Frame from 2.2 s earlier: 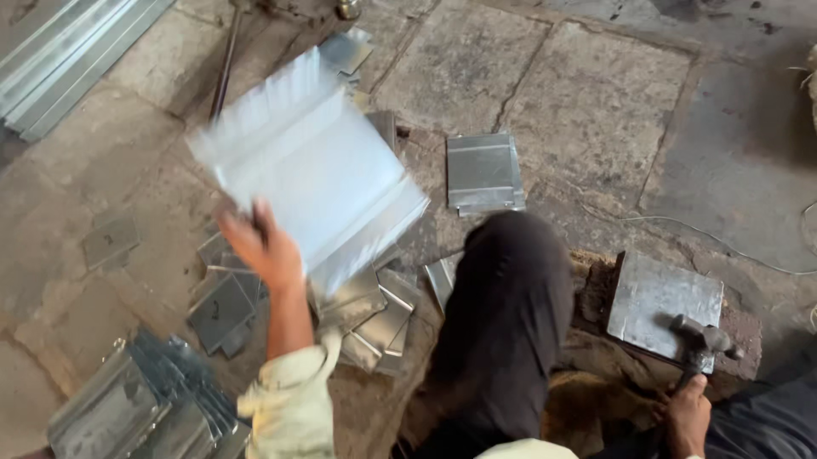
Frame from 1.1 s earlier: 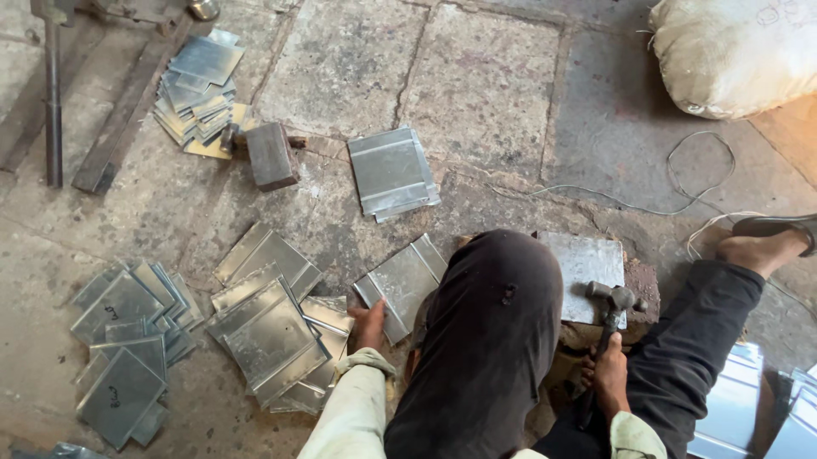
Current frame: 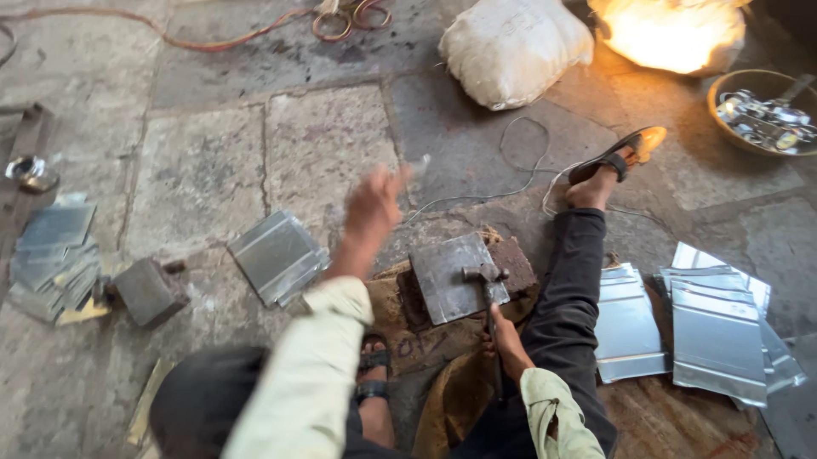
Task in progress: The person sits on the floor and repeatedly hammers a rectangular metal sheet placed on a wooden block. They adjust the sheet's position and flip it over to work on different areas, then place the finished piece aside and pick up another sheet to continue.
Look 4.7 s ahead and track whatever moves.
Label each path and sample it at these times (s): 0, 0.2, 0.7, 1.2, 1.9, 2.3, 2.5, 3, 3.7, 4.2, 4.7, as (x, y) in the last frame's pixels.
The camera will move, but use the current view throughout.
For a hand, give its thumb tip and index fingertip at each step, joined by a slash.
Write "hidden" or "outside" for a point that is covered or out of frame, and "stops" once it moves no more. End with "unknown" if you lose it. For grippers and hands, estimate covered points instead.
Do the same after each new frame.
hammer: (489, 300) (494, 296) (502, 296) (494, 296) (468, 302) (595, 378) (451, 291) (545, 334) (474, 282) (668, 348) (633, 246)
ribbed rectangular metal sheet: (389, 204) (418, 243) (419, 272) (413, 243) (414, 227) (410, 224) (410, 219) (412, 225) stops
left hand: (387, 191)/(417, 166) (438, 265)/(447, 255) (400, 256)/(374, 250) (406, 244)/(389, 249) (415, 229)/(394, 231) (412, 227)/(396, 231) (413, 228)/(393, 228) (412, 229)/(394, 232) (411, 229)/(397, 232) (413, 233)/(396, 235) (407, 232)/(390, 233)
right hand: (496, 304)/(485, 325) (497, 305)/(487, 321) (500, 310)/(496, 323) (484, 327)/(486, 332) (475, 328)/(469, 337) (519, 319)/(502, 309) (464, 321)/(465, 328) (487, 292)/(482, 297) (495, 299)/(495, 309) (606, 317)/(573, 303) (586, 301)/(563, 286)

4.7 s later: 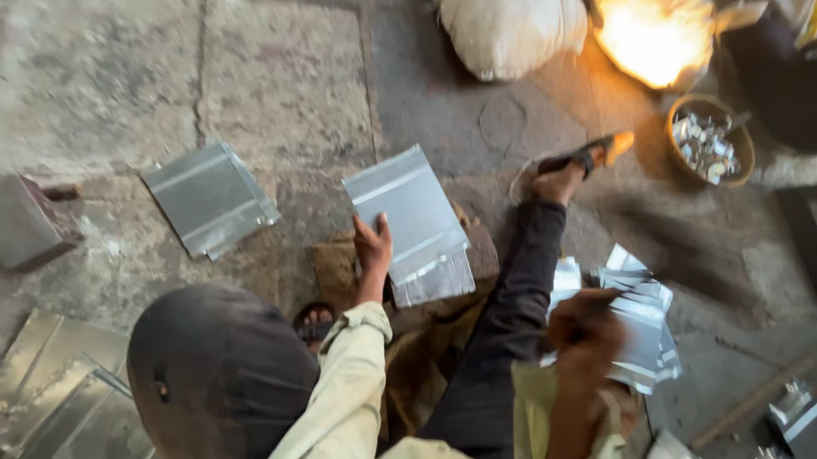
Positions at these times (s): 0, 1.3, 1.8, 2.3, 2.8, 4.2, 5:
hammer: (651, 274) (610, 233) (502, 237) (494, 237) (465, 291) (469, 276) (493, 255)
ribbed rectangular metal sheet: (405, 213) (392, 223) (389, 224) (384, 225) (385, 238) (401, 269) (401, 273)
left hand: (382, 213)/(359, 210) (369, 226)/(349, 227) (368, 227)/(345, 226) (363, 226)/(345, 231) (378, 237)/(356, 238) (421, 273)/(415, 253) (438, 258)/(434, 225)
right hand: (596, 321)/(570, 301) (586, 283)/(555, 290) (503, 273)/(493, 291) (497, 270)/(490, 292) (465, 318)/(460, 310) (469, 311)/(483, 295) (497, 291)/(487, 298)

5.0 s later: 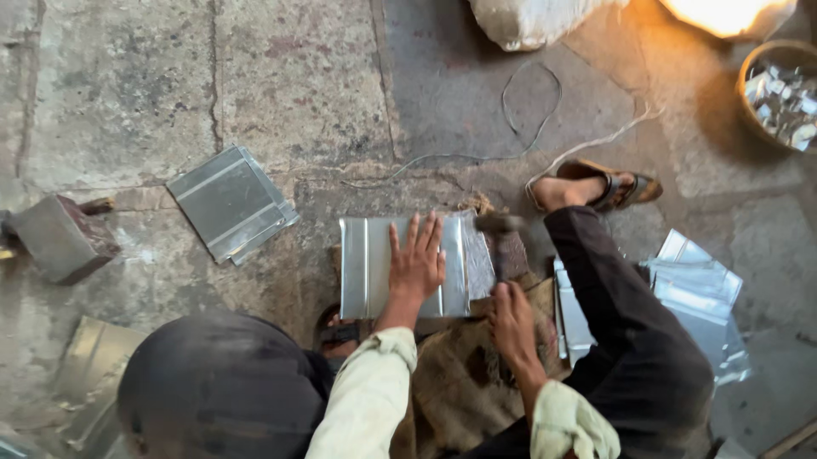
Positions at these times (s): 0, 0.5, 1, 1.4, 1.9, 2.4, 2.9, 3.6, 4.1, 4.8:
hammer: (499, 249) (492, 229) (487, 248) (699, 305) (676, 237) (553, 214) (516, 245) (561, 227) (522, 252) (554, 256)
ribbed rectangular metal sheet: (403, 266) (403, 265) (408, 259) (410, 261) (406, 253) (408, 253) (410, 254) (402, 241) stops
left hand: (442, 250)/(438, 215) (440, 247)/(437, 214) (445, 243)/(441, 212) (445, 240)/(437, 209) (441, 232)/(434, 203) (443, 230)/(437, 202) (443, 226)/(437, 199) (437, 217)/(432, 190) stops
right hand: (502, 287)/(492, 294) (501, 263)/(496, 271) (512, 276)/(510, 270) (586, 304)/(564, 289) (602, 288)/(576, 282) (552, 279)/(540, 282) (518, 291)/(514, 294) (555, 294)/(541, 304) (514, 312)/(516, 302) (559, 325)/(542, 324)

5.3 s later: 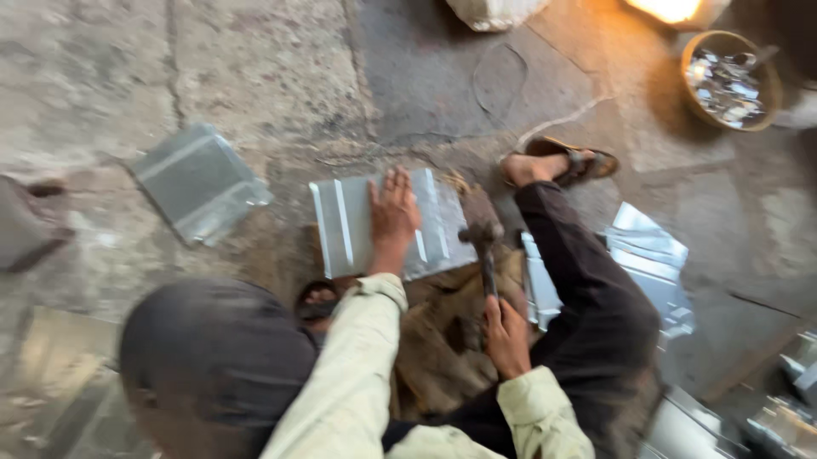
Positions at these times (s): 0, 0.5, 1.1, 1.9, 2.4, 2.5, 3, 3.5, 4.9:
hammer: (485, 258) (472, 240) (464, 241) (464, 252) (470, 254) (472, 253) (432, 260) (425, 253) (447, 249)
ribbed rectangular metal sheet: (380, 223) (370, 226) (368, 237) (386, 234) (389, 233) (392, 230) (375, 240) (368, 237) (349, 227)
left hand: (409, 196)/(401, 168) (405, 199)/(398, 173) (402, 206)/(391, 178) (349, 222)/(320, 222) (353, 244)/(341, 244) (350, 245)/(342, 245) (363, 267)/(352, 260) (351, 246)/(330, 253) (316, 227)/(269, 203)
right hand: (492, 301)/(485, 319) (475, 278)/(475, 291) (469, 270)/(458, 289) (473, 283)/(466, 298) (469, 290)/(481, 272) (467, 291)/(481, 266) (437, 293)/(438, 265) (445, 279)/(433, 256) (456, 282)/(458, 278)

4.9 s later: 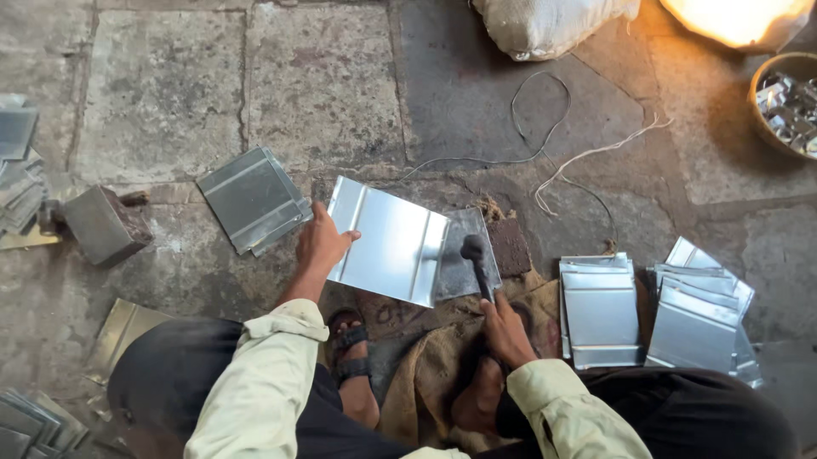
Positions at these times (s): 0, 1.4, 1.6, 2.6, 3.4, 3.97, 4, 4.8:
hammer: (477, 268) (643, 262) (696, 380) (491, 267) (628, 222) (513, 230) (538, 217) (733, 270)
ribbed rectangular metal sheet: (387, 241) (404, 232) (402, 228) (412, 241) (411, 233) (410, 241) (410, 241) (404, 235)
left hand: (357, 240)/(319, 217) (373, 215)/(341, 196) (377, 224)/(345, 200) (388, 240)/(351, 191) (389, 237)/(354, 190) (387, 247)/(355, 205) (386, 248)/(355, 208) (380, 240)/(347, 201)
right hand: (484, 300)/(488, 297) (610, 314)/(576, 312) (625, 365)/(578, 333) (499, 299)/(495, 313) (582, 302)/(572, 298) (517, 292)/(515, 299) (527, 292)/(529, 297) (638, 288)/(610, 276)

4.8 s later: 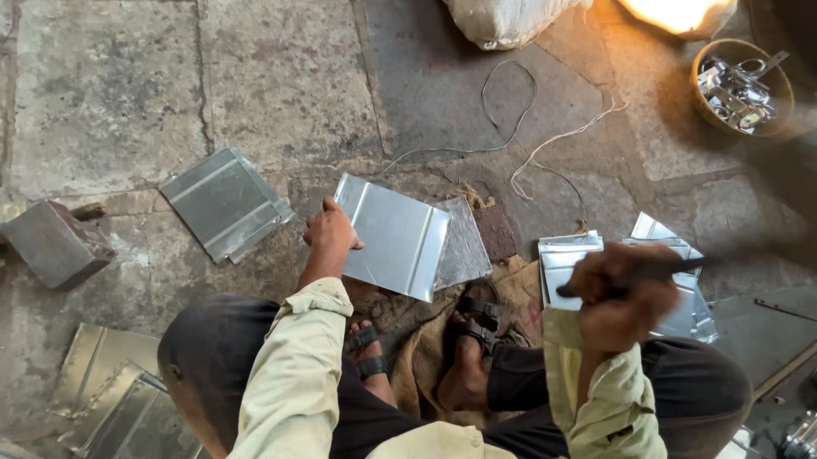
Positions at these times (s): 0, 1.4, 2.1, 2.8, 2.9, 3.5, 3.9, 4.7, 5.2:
hammer: (721, 259) (558, 236) (483, 248) (461, 255) (482, 246) (472, 253) (712, 354) (508, 271) (651, 252)
left hand: (363, 244)/(324, 206) (365, 260)/(337, 196) (365, 258)/(337, 194) (368, 252)/(339, 189) (368, 258)/(339, 195) (367, 251)/(334, 192) (367, 250)/(334, 193) (367, 248)/(325, 196) (363, 246)/(322, 194)
right hand: (639, 279)/(611, 269) (549, 265)/(531, 264) (490, 285)/(486, 293) (487, 299)/(481, 294) (494, 286)/(489, 289) (484, 298)/(484, 307) (632, 340)/(607, 305) (489, 307)/(493, 303) (614, 324)/(570, 318)

